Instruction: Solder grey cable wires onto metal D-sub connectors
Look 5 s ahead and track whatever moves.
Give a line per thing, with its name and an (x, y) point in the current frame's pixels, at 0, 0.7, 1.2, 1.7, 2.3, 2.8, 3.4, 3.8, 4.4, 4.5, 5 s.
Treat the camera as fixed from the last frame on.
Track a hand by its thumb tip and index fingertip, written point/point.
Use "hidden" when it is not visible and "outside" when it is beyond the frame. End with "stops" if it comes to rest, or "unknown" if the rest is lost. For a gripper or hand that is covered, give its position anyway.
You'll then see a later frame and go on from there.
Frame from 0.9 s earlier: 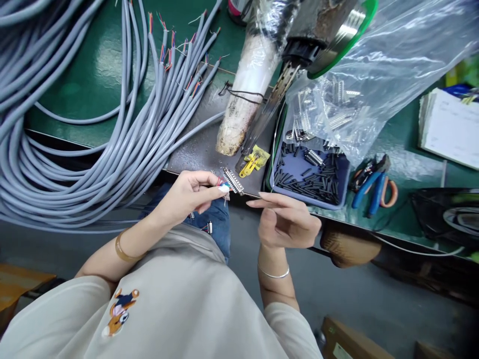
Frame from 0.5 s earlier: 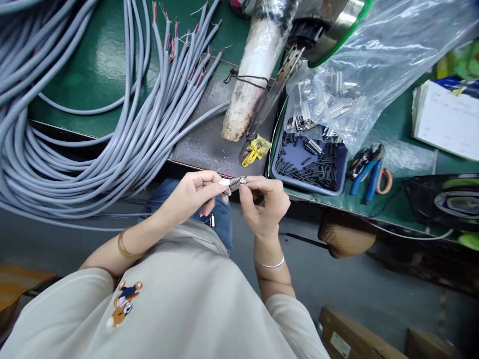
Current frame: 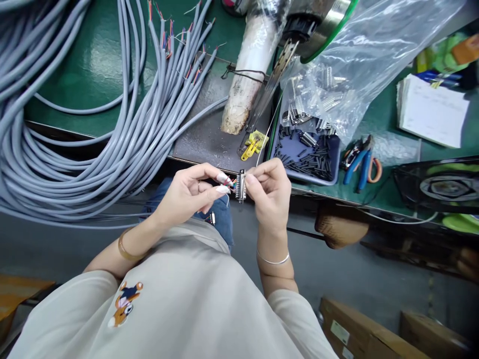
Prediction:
grey cable with D-sub connector: (237, 185) (235, 181) (230, 166) (234, 153) (238, 150) (236, 152) (237, 151) (243, 160) (224, 169) (224, 169) (241, 193)
thin solder wire: (263, 145) (265, 158) (263, 146) (268, 127) (266, 123) (267, 123) (266, 119) (268, 132) (281, 161) (267, 167) (296, 138)
left hand: (231, 190)/(227, 186) (236, 187)/(227, 186) (232, 173)/(220, 174) (235, 163)/(225, 165) (240, 156)/(228, 160) (232, 164)/(230, 170) (232, 161)/(230, 166) (234, 174)/(240, 170) (222, 185)/(217, 182) (222, 188)/(215, 185) (230, 207)/(232, 206)
right hand: (246, 175)/(251, 180) (249, 186)/(253, 183) (236, 181)/(238, 182) (243, 168)/(244, 173) (244, 163)/(246, 168) (243, 164)/(245, 168) (240, 162)/(242, 166) (248, 169)/(251, 174) (264, 190)/(251, 191) (224, 198)/(231, 199) (300, 159)/(296, 165)

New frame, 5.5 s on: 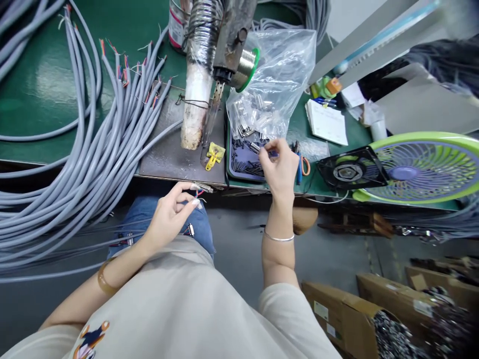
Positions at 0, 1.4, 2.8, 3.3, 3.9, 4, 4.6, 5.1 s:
grey cable with D-sub connector: (202, 188) (202, 179) (195, 173) (198, 160) stops
thin solder wire: hidden hidden (219, 154) (216, 140) hidden hidden hidden hidden
left hand: (201, 200)/(198, 191) (199, 197)/(206, 190) (203, 183)/(188, 183) (201, 169)/(190, 169) (205, 165)/(190, 167) stops
right hand: (262, 150)/(262, 151) (212, 193)/(211, 200) (237, 180)/(241, 171) (209, 172)/(213, 177) (207, 168)/(205, 169) (206, 169)/(204, 169) (204, 169)/(203, 171) (202, 169)/(203, 172)

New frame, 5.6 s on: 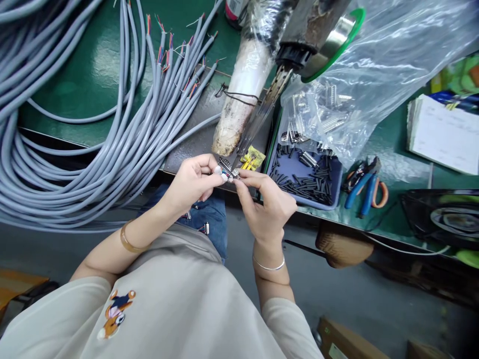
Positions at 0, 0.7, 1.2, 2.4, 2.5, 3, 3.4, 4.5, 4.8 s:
grey cable with D-sub connector: (227, 171) (224, 189) (172, 225) (172, 225) (172, 225) hidden hidden hidden hidden
grey cable with stripped coloured wires: hidden hidden hidden outside outside (222, 198) (216, 198) stops
thin solder wire: hidden (268, 181) (285, 210) (284, 188) (286, 187) (273, 175) (269, 175) (258, 176) (258, 172)
left hand: (230, 180)/(215, 177) (225, 197)/(215, 195) (170, 170)/(177, 167) (34, 147)/(30, 136) (81, 184)/(79, 155) (228, 204)/(225, 200) (223, 204)/(217, 206) stops
right hand: (237, 183)/(237, 186) (259, 228)/(258, 231) (269, 256)/(259, 243) (277, 219)/(268, 218) (285, 219)/(277, 216) (275, 202)/(263, 200) (227, 194)/(223, 194) (235, 199)/(233, 199) (231, 196)/(230, 201)

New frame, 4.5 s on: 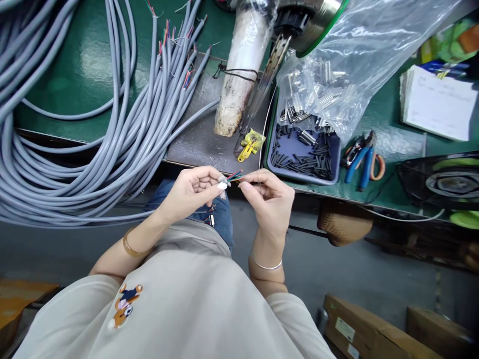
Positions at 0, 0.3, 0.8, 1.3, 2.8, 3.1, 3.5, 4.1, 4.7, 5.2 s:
grey cable with stripped coloured wires: (224, 182) (224, 183) (222, 181) (222, 184) (221, 182) (221, 181) (220, 182) (220, 183) (220, 184) (215, 188)
left hand: (234, 188)/(225, 187) (230, 188)/(225, 187) (232, 188)/(224, 186) (230, 188)/(227, 189) (232, 181)/(221, 178) (228, 184)/(221, 179) (229, 183)/(220, 180) (227, 186)/(220, 183) (228, 187)/(219, 185) (224, 191)/(221, 189)
right hand: (240, 181)/(238, 182) (236, 179)/(235, 184) (234, 179)/(232, 182) (235, 180)/(236, 183) (230, 180)/(229, 182) (230, 181)/(229, 182) (230, 182)/(229, 185) (232, 182)/(230, 184) (230, 183)/(229, 186) (223, 194)/(220, 195)

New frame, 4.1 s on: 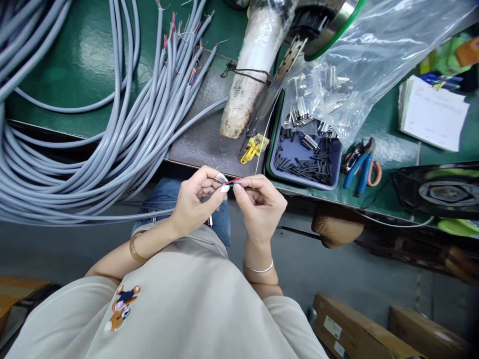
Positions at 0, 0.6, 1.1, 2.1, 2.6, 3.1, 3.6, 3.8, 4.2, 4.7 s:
grey cable with stripped coloured wires: (223, 184) (223, 186) (218, 190) (222, 190) (222, 192) (220, 184) (206, 185) (184, 189) (185, 190) (207, 178)
thin solder wire: (260, 152) (261, 152) (259, 163) (254, 157) (255, 159) (255, 158) (258, 165) (253, 166) (258, 172) (260, 160)
left hand: (230, 188)/(223, 184) (231, 189)/(222, 186) (228, 193)/(224, 191) (232, 192)/(220, 195) (236, 195)/(220, 198) (228, 185)/(218, 190) (212, 186)/(203, 187) (187, 188)/(183, 191) (186, 190)/(181, 192) (217, 177)/(205, 181)
right hand: (235, 184)/(232, 185) (233, 185)/(231, 187) (226, 196)/(223, 197) (230, 189)/(224, 184) (230, 192)/(223, 191) (231, 188)/(228, 189) (249, 198)/(246, 187) (250, 192)/(260, 179) (236, 197)/(237, 194) (237, 188)/(232, 178)

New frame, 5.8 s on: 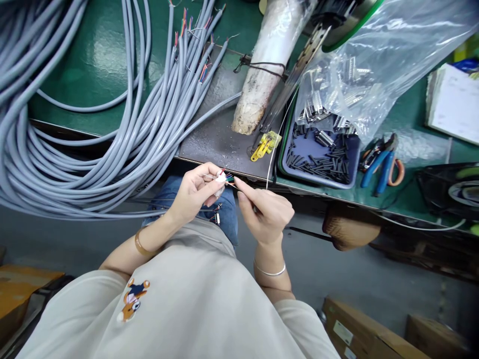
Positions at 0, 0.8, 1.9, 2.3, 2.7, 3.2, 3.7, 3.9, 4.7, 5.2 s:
grey cable with stripped coloured wires: (222, 179) (221, 180) (225, 181) (250, 210) (200, 181) (184, 208) (185, 205) (186, 204) (236, 170) (240, 162)
metal D-sub connector: (324, 139) (324, 139) (324, 139) (324, 139) (323, 136) (323, 153) (321, 195) (293, 180) (269, 171) (254, 159)
thin solder wire: (270, 165) (266, 162) (269, 162) (306, 159) (308, 158) (311, 157) (315, 155) (296, 158) (281, 154) (271, 143)
left hand: (232, 179)/(222, 183) (228, 179)/(220, 186) (238, 182)/(225, 187) (249, 208)/(256, 217) (208, 183)/(196, 185) (183, 207)/(182, 207) (185, 204)/(183, 205) (190, 204)/(183, 203) (251, 174)/(235, 177) (248, 162)/(241, 169)
right hand: (239, 194)/(233, 178) (240, 192)/(232, 181) (243, 190)/(235, 182) (296, 189)/(302, 191) (322, 133)/(331, 137) unknown

